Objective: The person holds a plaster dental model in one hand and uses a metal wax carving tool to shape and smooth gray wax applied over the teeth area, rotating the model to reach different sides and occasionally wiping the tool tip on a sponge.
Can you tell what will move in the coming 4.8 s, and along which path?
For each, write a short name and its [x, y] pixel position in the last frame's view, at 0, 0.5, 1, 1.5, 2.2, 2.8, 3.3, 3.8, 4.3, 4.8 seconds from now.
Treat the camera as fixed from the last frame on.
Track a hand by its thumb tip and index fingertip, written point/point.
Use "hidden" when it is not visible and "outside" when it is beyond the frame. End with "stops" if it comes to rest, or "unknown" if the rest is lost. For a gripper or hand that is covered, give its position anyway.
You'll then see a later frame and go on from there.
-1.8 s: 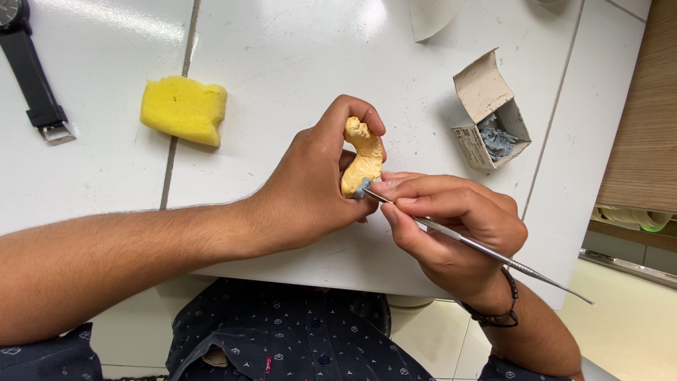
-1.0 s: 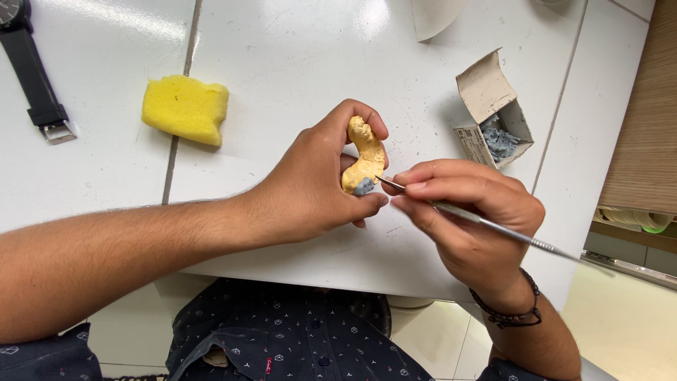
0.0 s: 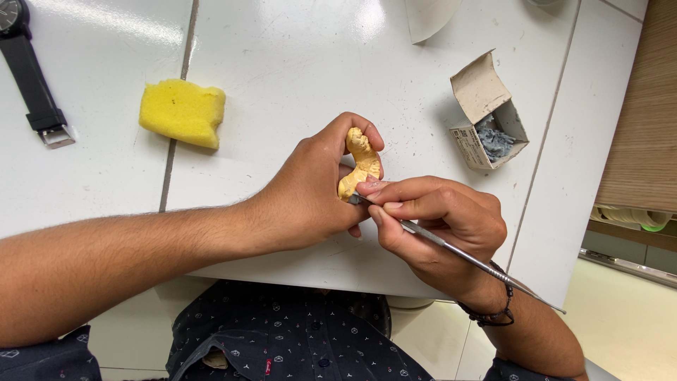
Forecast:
yellow plaster dental model: [366, 164] [359, 158] [349, 159] [346, 170] [352, 175] [343, 174] [337, 172] [327, 231] [319, 224] [324, 226]
metal wax carving tool: [460, 253] [455, 249] [452, 244] [433, 268] [445, 276] [434, 270] [424, 267] [551, 199] [543, 196] [442, 239]
left hand: [378, 206]/[376, 151] [374, 201]/[370, 143] [365, 196]/[362, 138] [362, 214]/[362, 158] [366, 220]/[366, 162] [357, 216]/[357, 160] [349, 215]/[350, 157] [298, 261]/[358, 239] [267, 247]/[343, 258] [279, 253]/[341, 264]
right hand: [373, 208]/[394, 209] [367, 204]/[386, 207] [362, 202]/[380, 207] [353, 216]/[374, 217] [357, 223]/[380, 225] [351, 220]/[371, 223] [343, 222]/[363, 223] [507, 147]/[497, 127] [501, 152]/[457, 109] [453, 226]/[399, 167]

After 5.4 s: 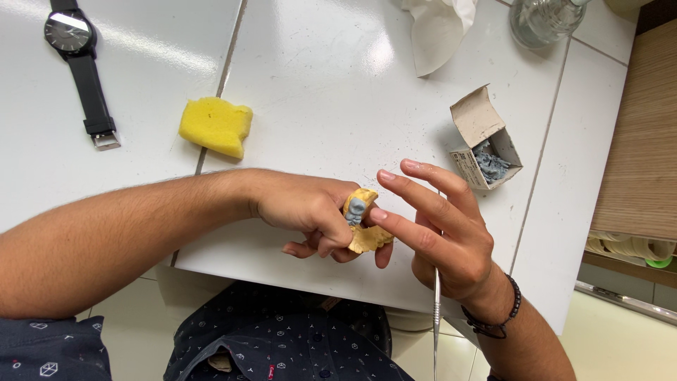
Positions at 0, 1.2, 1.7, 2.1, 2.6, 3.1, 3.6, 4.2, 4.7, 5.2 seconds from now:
yellow plaster dental model: [362, 224] [372, 179] [370, 179] [371, 178] [385, 184] [395, 200] [394, 199] [394, 199] [394, 204] [393, 205]
metal wax carving tool: [437, 286] [452, 226] [457, 222] [459, 226] [545, 221] [501, 230] [482, 253] [476, 259] [474, 265] [465, 270]
left hand: [321, 250]/[374, 266] [366, 198]/[338, 208] [351, 187]/[335, 194] [356, 186]/[351, 190] [393, 206]/[417, 156] [405, 236]/[422, 163] [402, 237]/[422, 168] [403, 237]/[430, 165] [403, 242]/[429, 171] [402, 246]/[425, 172]
right hand: [403, 206]/[372, 210] [396, 193]/[408, 172] [391, 199]/[408, 181] [395, 197]/[410, 181] [525, 179]/[499, 162] [451, 195]/[471, 186] [425, 208]/[447, 206] [419, 212]/[436, 212] [419, 219]/[442, 219] [412, 224]/[436, 225]

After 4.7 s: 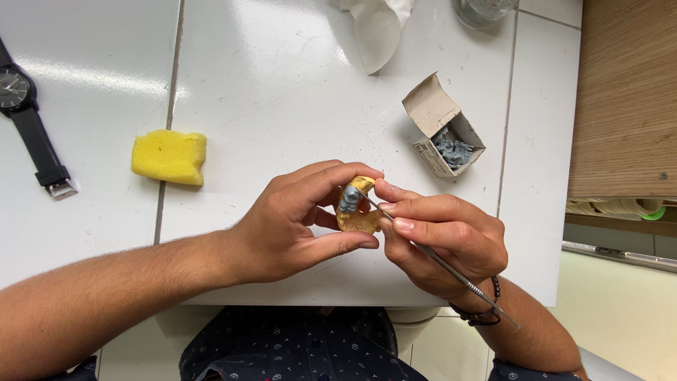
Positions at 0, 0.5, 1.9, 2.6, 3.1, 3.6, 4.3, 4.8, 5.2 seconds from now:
metal wax carving tool: [437, 257] [429, 264] [436, 264] [435, 262] [451, 256] [444, 262] [457, 258] [448, 260] [454, 259]
left hand: [367, 245]/[380, 172] [367, 249]/[376, 173] [371, 256]/[384, 178] [369, 249]/[382, 174] [371, 247]/[391, 184] [371, 249]/[390, 183] stops
right hand: [381, 219]/[399, 218] [376, 225]/[394, 224] [383, 227]/[407, 223] [383, 222]/[406, 223] [392, 221]/[416, 219] [385, 226]/[402, 223] [395, 221]/[419, 223] [386, 224]/[405, 223] [392, 223]/[410, 223]

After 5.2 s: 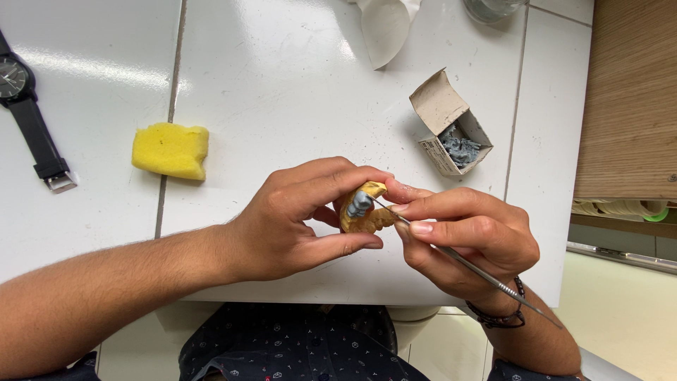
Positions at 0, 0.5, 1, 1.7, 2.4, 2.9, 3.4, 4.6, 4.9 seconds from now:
yellow plaster dental model: [359, 212] [360, 205] [361, 204] [361, 212] [335, 171] [333, 187] [343, 179] [365, 206] [364, 205]
metal wax carving tool: [464, 261] [481, 266] [467, 271] [487, 262] [523, 191] [491, 207] [533, 221] [466, 253] [456, 259]
left hand: [374, 249]/[394, 178] [370, 233]/[397, 177] [370, 232]/[394, 174] [374, 250]/[394, 173] [323, 183]/[361, 154] [318, 197]/[360, 187] [339, 197]/[373, 154] [371, 243]/[393, 169] [372, 243]/[394, 169]
right hand: [399, 223]/[419, 223] [410, 221]/[429, 221] [403, 218]/[422, 223] [424, 209]/[450, 206] [461, 143]/[446, 130] [419, 154]/[447, 146] [521, 152]/[455, 161] [389, 209]/[411, 210] [385, 208]/[409, 209]

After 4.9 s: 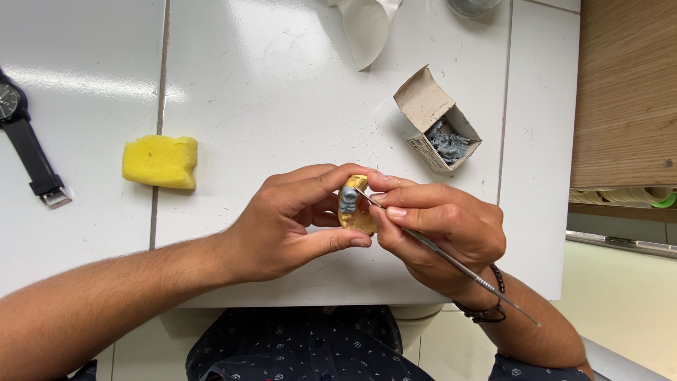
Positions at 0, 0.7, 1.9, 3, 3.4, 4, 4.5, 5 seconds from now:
yellow plaster dental model: [352, 207] [354, 217] [354, 214] [354, 211] [358, 221] [356, 215] [355, 218] [356, 223]
metal wax carving tool: [444, 256] [440, 270] [454, 259] [458, 263] [503, 222] [454, 267] [445, 280] [437, 284]
left hand: [362, 244]/[380, 170] [364, 254]/[383, 177] [361, 253]/[380, 172] [360, 251]/[382, 173] [351, 253]/[380, 168] [358, 247]/[378, 170] [359, 250]/[383, 178] [362, 258]/[384, 181]
right hand: [373, 209]/[395, 209] [372, 221]/[396, 219] [380, 218]/[404, 217] [383, 218]/[404, 217] [437, 167]/[461, 166] [383, 217]/[410, 213] [374, 235]/[397, 231] [369, 234]/[397, 231]

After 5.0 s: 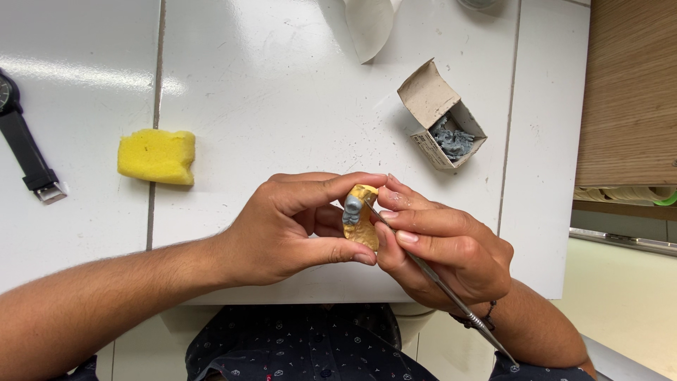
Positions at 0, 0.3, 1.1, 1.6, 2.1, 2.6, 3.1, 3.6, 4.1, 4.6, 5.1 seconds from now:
yellow plaster dental model: [359, 220] [358, 219] [342, 199] [327, 178] [330, 183] [330, 184] [333, 178] [338, 160] [338, 157] [355, 156] [366, 187]
metal wax carving tool: [441, 285] [438, 285] [503, 208] [474, 198] [430, 223] [400, 234] [435, 241] [425, 206] [421, 204] [440, 192] [436, 191]
left hand: [364, 256]/[388, 177] [365, 258]/[390, 175] [351, 214]/[377, 153] [317, 189]/[358, 169] [319, 189]/[343, 165] [318, 189]/[342, 167] [324, 187]/[345, 160] [336, 169]/[357, 145] [337, 167]/[359, 141] [347, 188]/[362, 114] [349, 210]/[360, 153]
right hand: [371, 232]/[401, 230] [374, 232]/[400, 230] [442, 145]/[466, 155] [415, 148]/[409, 142] [361, 194]/[380, 172] [359, 200]/[375, 197] [387, 201]/[398, 189] [368, 182]/[389, 159] [367, 177]/[384, 153] [390, 154]/[403, 127] [379, 172]/[377, 145]

